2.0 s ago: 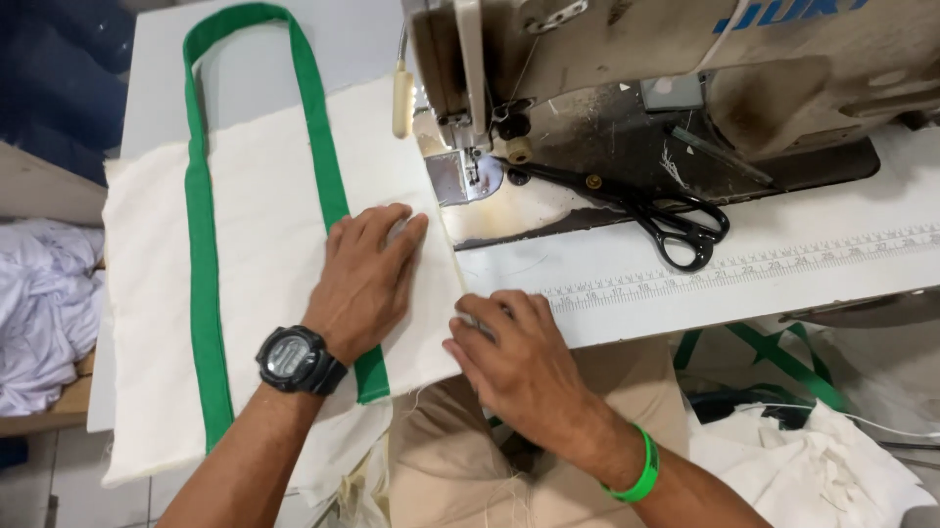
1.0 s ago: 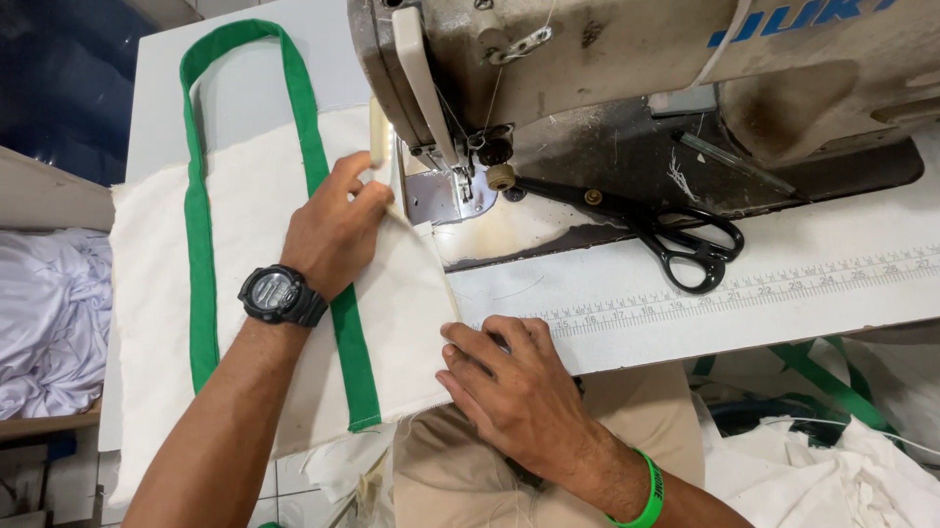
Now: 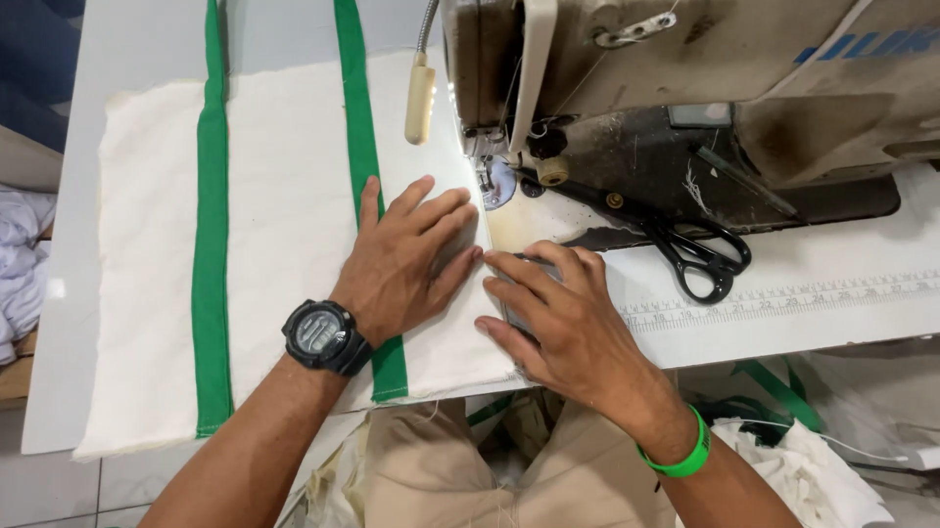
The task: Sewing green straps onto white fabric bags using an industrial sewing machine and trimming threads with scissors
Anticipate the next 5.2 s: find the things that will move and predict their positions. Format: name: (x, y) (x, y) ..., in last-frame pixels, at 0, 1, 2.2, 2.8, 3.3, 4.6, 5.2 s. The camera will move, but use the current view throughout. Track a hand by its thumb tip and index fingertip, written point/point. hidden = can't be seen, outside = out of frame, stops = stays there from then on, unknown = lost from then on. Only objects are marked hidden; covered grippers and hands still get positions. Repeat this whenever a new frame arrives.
white fabric bag with green straps: (291, 249) (311, 233) (286, 244) (296, 213) (295, 219) (290, 221) (290, 204)
black scissors: (654, 224) (654, 224) (654, 224) (654, 224) (654, 224) (661, 200) (658, 200)
left hand: (472, 252)/(474, 211) (480, 251)/(482, 210) (469, 254)/(472, 211) (471, 229)/(477, 185) (471, 226)/(474, 182) (474, 241)/(478, 206) (477, 240)/(471, 195)
right hand: (482, 323)/(491, 289) (488, 317)/(496, 284) (560, 98)/(555, 92) (585, 160)/(581, 158) (559, 113)/(554, 114) (666, 215)/(677, 210) (780, 190)/(890, 128)

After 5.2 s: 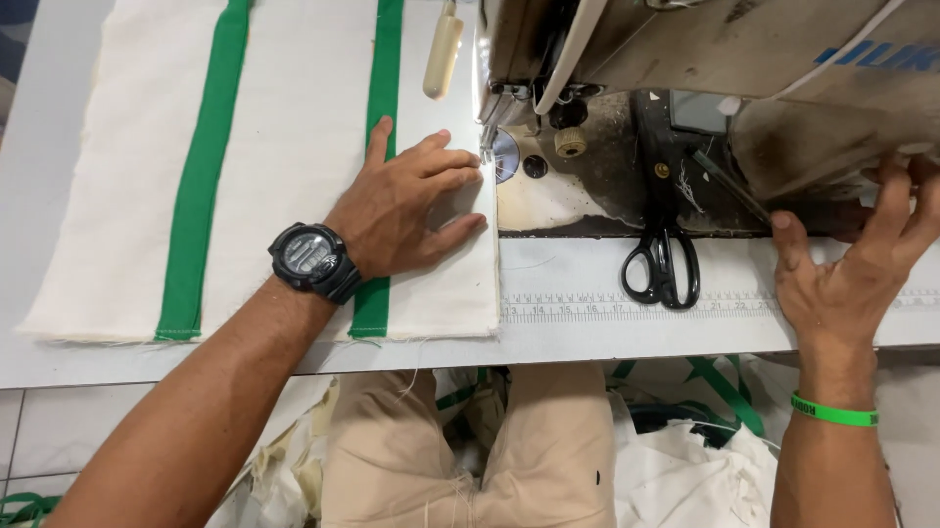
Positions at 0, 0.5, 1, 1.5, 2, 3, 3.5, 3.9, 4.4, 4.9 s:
white fabric bag with green straps: (286, 161) (282, 149) (286, 146) (289, 149) (292, 146) (302, 132) (297, 87) (293, 43) outside outside
left hand: (480, 224)/(478, 177) (481, 220)/(482, 172) (479, 250)/(484, 212) (477, 286)/(485, 219) (479, 295)/(496, 229) (477, 289)/(487, 246) (470, 234)/(472, 183) (468, 196)/(471, 143) (468, 148)/(465, 101) (479, 119)/(481, 107)
right hand: (778, 207)/(888, 159) (781, 235)/(853, 202) (483, 347)/(492, 311) (475, 348)/(489, 304) (479, 348)/(493, 311) (477, 334)/(492, 296) (471, 278)/(486, 243) (468, 245)/(482, 204) (515, 248)/(549, 176) (778, 182)/(888, 145)

